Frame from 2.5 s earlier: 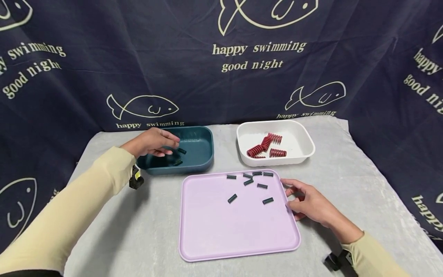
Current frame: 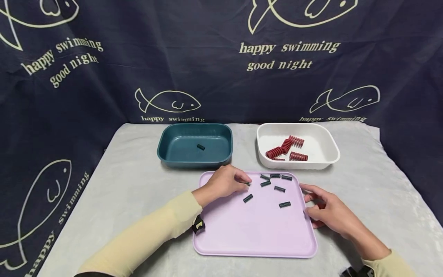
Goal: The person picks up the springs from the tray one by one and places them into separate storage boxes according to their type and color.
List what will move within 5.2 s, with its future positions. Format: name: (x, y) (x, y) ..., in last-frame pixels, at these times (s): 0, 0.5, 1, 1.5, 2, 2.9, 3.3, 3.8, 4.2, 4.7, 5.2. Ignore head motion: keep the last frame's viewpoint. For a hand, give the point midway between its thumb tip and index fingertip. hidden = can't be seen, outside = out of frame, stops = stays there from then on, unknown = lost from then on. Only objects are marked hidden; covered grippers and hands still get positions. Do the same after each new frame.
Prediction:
small dark green spring: (246, 183) (238, 169) (214, 147) (197, 140) (194, 142) (191, 144) (190, 154) (190, 154) hidden hidden hidden
left hand: (253, 187) (243, 171) (218, 149) (203, 142) (200, 142) (196, 144) (197, 139) (228, 143) (250, 164) (268, 178) (275, 182)

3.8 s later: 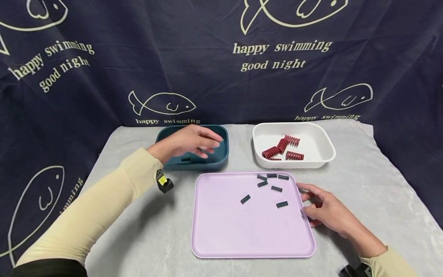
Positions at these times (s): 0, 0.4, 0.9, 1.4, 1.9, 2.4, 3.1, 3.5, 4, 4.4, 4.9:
small dark green spring: (262, 184) (262, 184) (262, 184) (263, 184) (264, 184) (263, 180) (230, 158) (211, 147) (196, 142) (190, 142) (191, 147)
left hand: (223, 145) (245, 165) (264, 178) (272, 182) (269, 184) (266, 181) (236, 157) (219, 146) (203, 140) (196, 140) (194, 147)

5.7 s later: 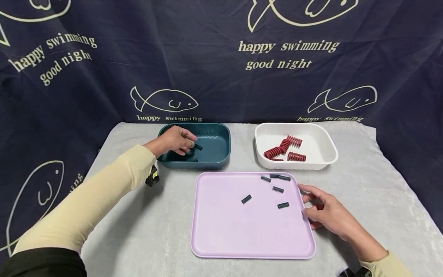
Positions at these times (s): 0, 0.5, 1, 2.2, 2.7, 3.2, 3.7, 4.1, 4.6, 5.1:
left hand: (199, 143) (228, 147) (254, 158) (276, 182) (272, 185) (268, 185) (261, 176) (246, 164) (227, 150) (211, 142)

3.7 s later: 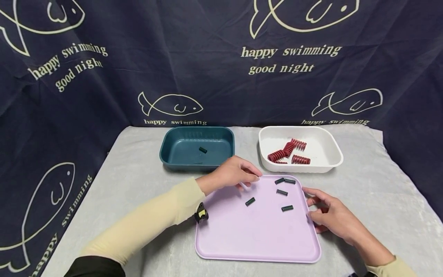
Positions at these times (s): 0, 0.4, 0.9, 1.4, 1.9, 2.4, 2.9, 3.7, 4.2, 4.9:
small dark green spring: hidden hidden hidden hidden (199, 145) (196, 149) (194, 160) stops
left hand: (264, 178) (249, 166) (230, 153) (215, 145) (206, 145) (202, 150) (202, 147) (243, 151) (270, 171) (287, 182)

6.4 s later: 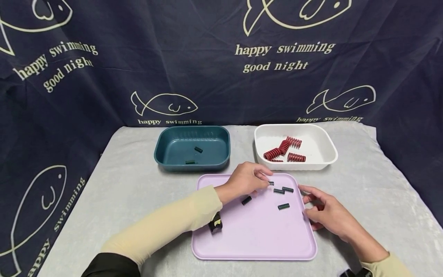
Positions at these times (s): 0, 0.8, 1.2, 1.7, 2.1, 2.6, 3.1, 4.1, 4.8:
small dark green spring: (270, 183) (239, 161) (220, 147) (198, 136) (191, 137) (188, 146) (185, 153) stops
left hand: (274, 181) (245, 160) (224, 147) (204, 135) (197, 137) (194, 145) (192, 146) (254, 151) (285, 180)

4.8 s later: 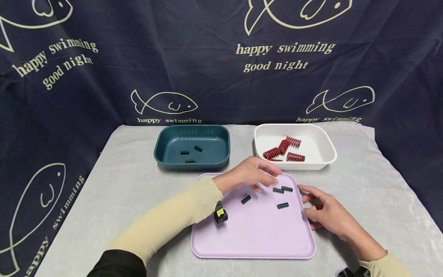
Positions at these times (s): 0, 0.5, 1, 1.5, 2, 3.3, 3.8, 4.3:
small dark green spring: (278, 190) (278, 190) (279, 190) (278, 189) (271, 183) (217, 141) (203, 140) (196, 150)
left hand: (284, 179) (286, 186) (286, 191) (283, 190) (276, 182) (221, 142) (209, 141) (203, 150)

